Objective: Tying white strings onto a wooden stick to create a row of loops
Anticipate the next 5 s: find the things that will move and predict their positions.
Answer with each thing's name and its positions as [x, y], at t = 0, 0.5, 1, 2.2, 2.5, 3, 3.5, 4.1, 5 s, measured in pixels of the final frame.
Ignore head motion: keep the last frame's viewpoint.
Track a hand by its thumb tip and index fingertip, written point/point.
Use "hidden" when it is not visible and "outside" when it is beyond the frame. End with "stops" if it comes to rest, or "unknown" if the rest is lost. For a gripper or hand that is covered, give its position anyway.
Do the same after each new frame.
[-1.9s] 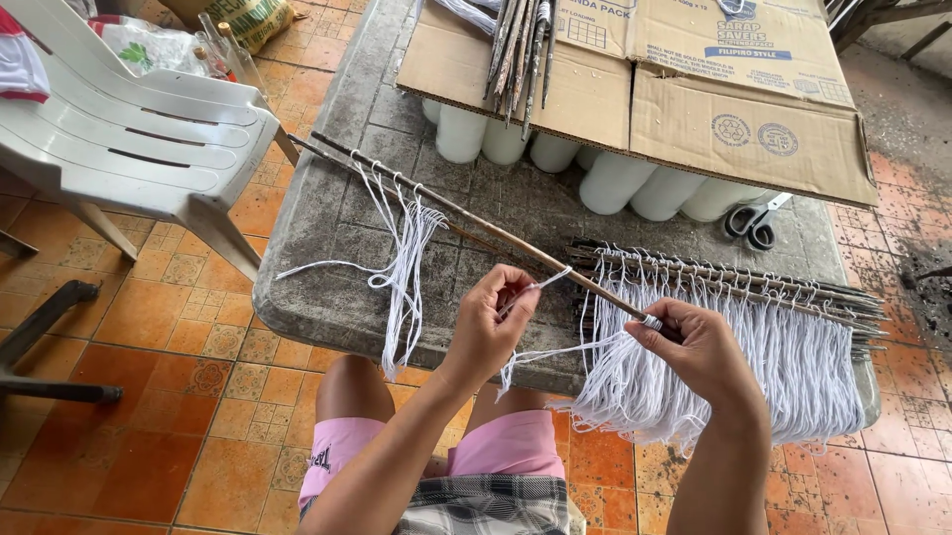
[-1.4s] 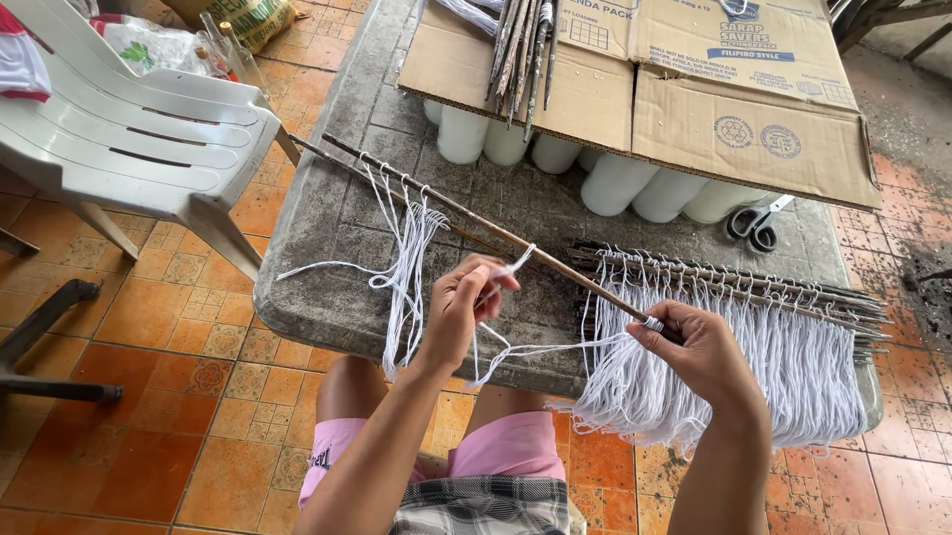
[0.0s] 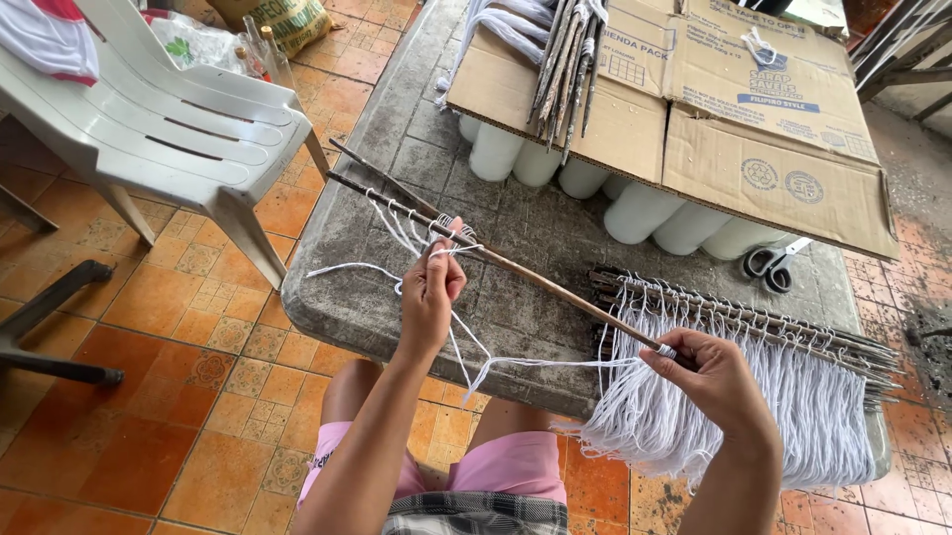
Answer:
wooden stick with white strings: [509, 266] [541, 215] [483, 220] [463, 229] [470, 236] [474, 241] [477, 233] [469, 224] [467, 235]
left hand: [443, 255]/[456, 286] [486, 362]/[494, 382] [590, 379]/[587, 347] [581, 354]/[586, 321] [596, 346]/[605, 339] [598, 340]/[600, 333] [585, 331]/[584, 336] [583, 335]/[579, 345] [568, 334]/[572, 312]
right hand: [642, 360]/[646, 362] [666, 339]/[670, 334] [624, 337]/[625, 338] [602, 345]/[604, 345] [606, 347]/[609, 339] [613, 351]/[614, 339] [607, 346]/[608, 331] [594, 350]/[597, 328] [599, 344]/[598, 329]

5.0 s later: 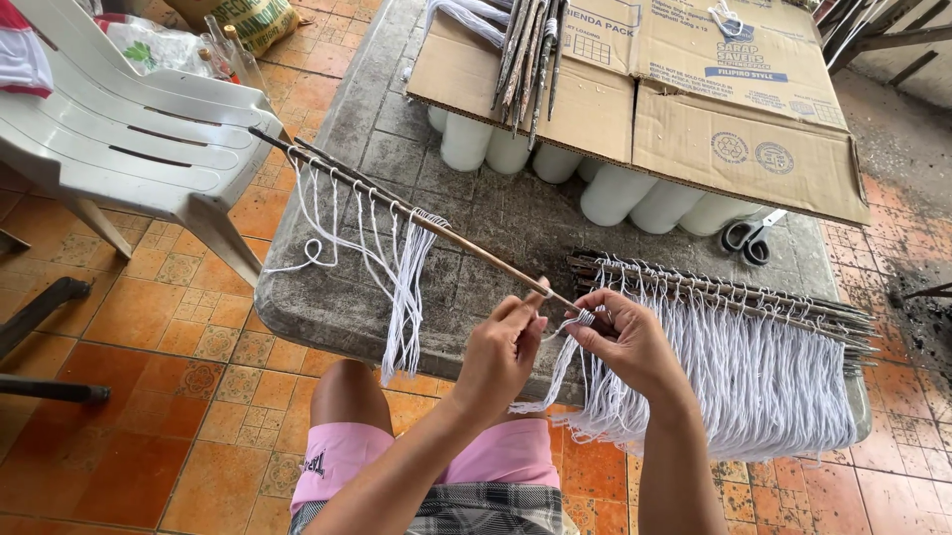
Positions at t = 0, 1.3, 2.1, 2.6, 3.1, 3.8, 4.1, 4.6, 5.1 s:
wooden stick with white strings: [434, 227] [464, 211] [444, 246] [465, 220] [445, 225] [419, 226] [425, 232] [449, 216] [425, 221]
left hand: [541, 322]/[544, 299] [454, 484]/[456, 489] [458, 275]/[486, 278] [446, 332]/[470, 326] [487, 451]/[482, 457] [542, 314]/[554, 316] [460, 266]/[481, 274] [472, 364]/[488, 374] [533, 351]/[534, 342]
right hand: [574, 329]/[573, 314] [602, 319]/[605, 308] [592, 338]/[594, 329] [602, 330]/[605, 311] [581, 326]/[587, 324] [575, 328]/[578, 319] [576, 329]/[581, 325] [593, 320]/[597, 317] [572, 322]/[574, 320]

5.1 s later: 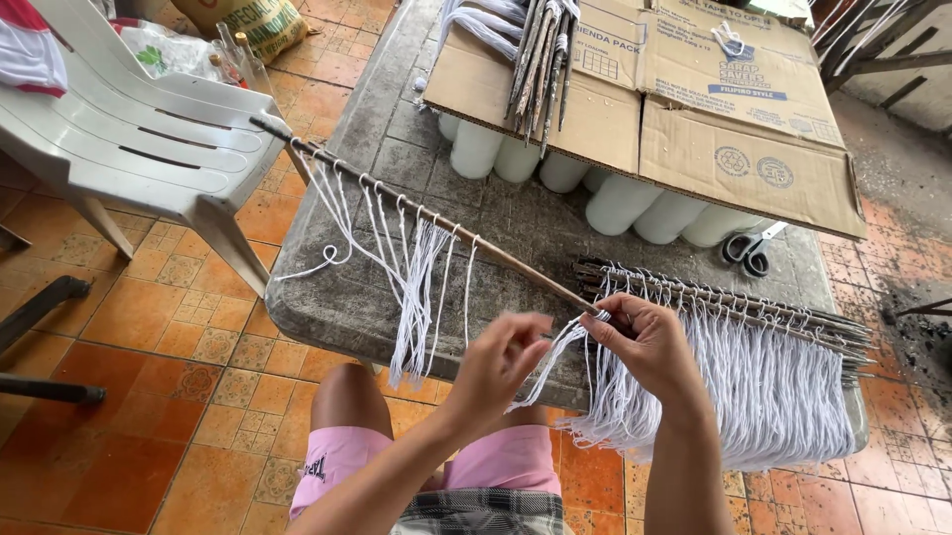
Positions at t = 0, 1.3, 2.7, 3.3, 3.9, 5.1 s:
wooden stick with white strings: [443, 223] [436, 247] [414, 254] [425, 254] [435, 253] [445, 240]
left hand: [546, 352]/[547, 343] [493, 311]/[506, 325] [547, 364]/[544, 352] [579, 343]/[586, 328] [568, 334]/[576, 344] [488, 281]/[511, 286]
right hand: [585, 324]/[587, 322] [578, 325]/[587, 327] [557, 332]/[562, 332] [566, 337]/[567, 330] [566, 337]/[575, 330] [580, 333]/[590, 335]

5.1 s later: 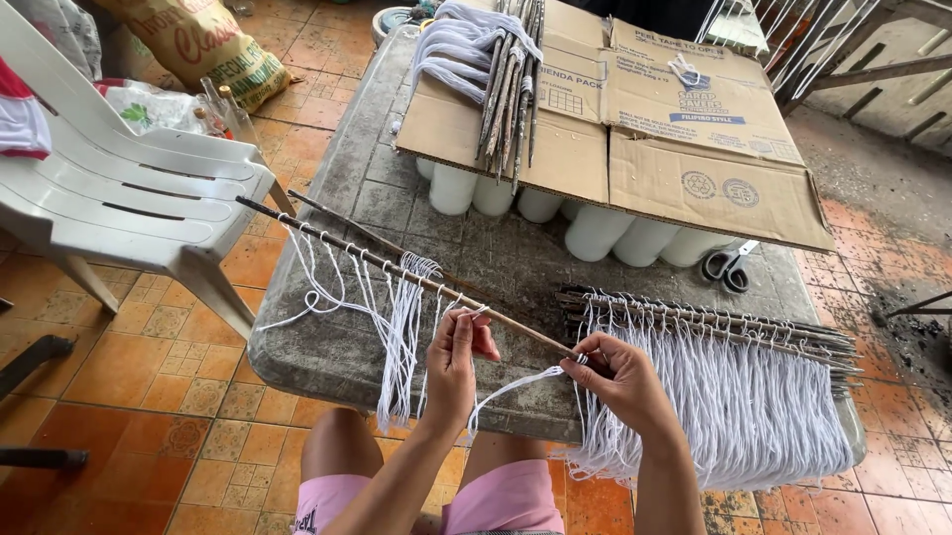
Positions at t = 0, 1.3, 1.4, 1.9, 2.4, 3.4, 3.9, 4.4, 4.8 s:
wooden stick with white strings: [424, 282] [430, 263] [431, 263] [440, 294] [431, 304] [448, 271] [451, 273] [473, 240] [466, 247]
left hand: [467, 321]/[490, 325] [442, 470]/[448, 488] [435, 477]/[443, 491] [508, 459]/[507, 472] [588, 401]/[591, 393] [531, 347]/[542, 351] [515, 333]/[529, 339] [497, 412]/[506, 441] [477, 495]/[473, 504]
right hand: [563, 367]/[573, 368] [573, 357]/[589, 360] [574, 358]/[589, 361] [578, 377]/[593, 381] [575, 387]/[584, 386] [577, 364]/[587, 362] [584, 366]/[586, 357] [597, 347]/[606, 346] [589, 349]/[598, 348]

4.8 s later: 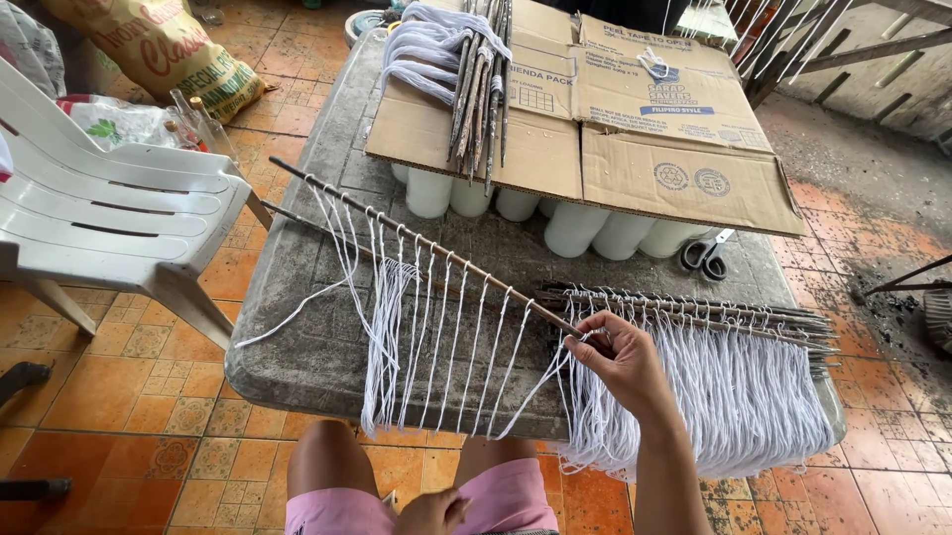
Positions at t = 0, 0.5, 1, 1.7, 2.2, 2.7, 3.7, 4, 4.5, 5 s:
wooden stick with white strings: [439, 250] [411, 267] [410, 271] [404, 270] [400, 290] [432, 240] [500, 245] [560, 273] [677, 379] [690, 407]
left hand: [468, 497]/[464, 507] [547, 372]/[540, 347] [515, 346]/[531, 356] [530, 353]/[541, 383] [534, 366]/[539, 401] [511, 418]/[512, 450] [475, 461]/[467, 489] [426, 349]/[423, 345] [551, 335]/[558, 320] [626, 407]/[645, 369]
right hand: [566, 345]/[575, 344] [546, 354]/[554, 352] [539, 354]/[551, 344] [564, 333]/[558, 333] [558, 340]/[559, 341] [613, 327]/[612, 321] [674, 344]/[672, 343] [743, 379]/[737, 376] [893, 467]/[884, 464] [920, 481]/[908, 477]

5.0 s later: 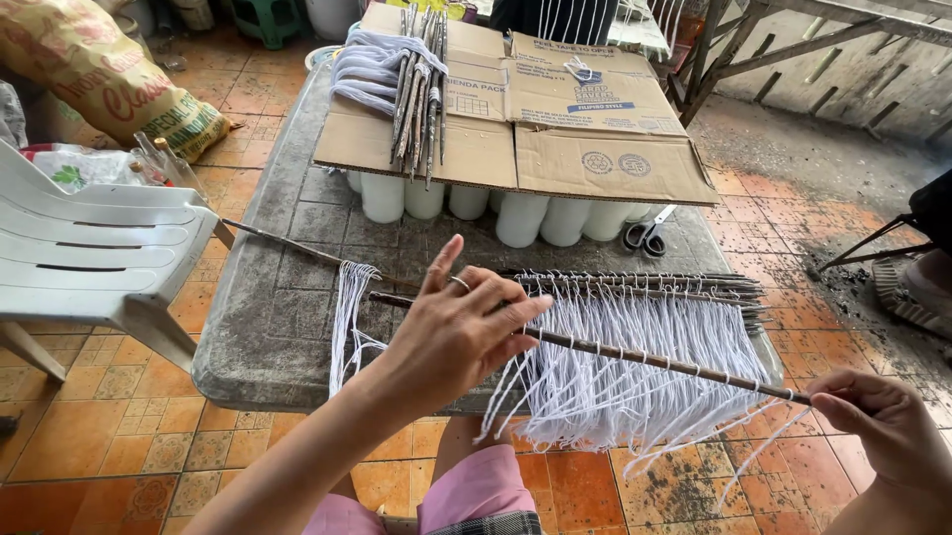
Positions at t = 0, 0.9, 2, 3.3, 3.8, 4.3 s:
wooden stick with white strings: [610, 351] [756, 342] [654, 255] [668, 248] [651, 252] [644, 264]
left hand: [531, 339]/[542, 303] [529, 354]/[542, 331] [543, 268]/[545, 265] [572, 272]/[565, 267] [588, 291]/[584, 260] [584, 295]/[578, 265]

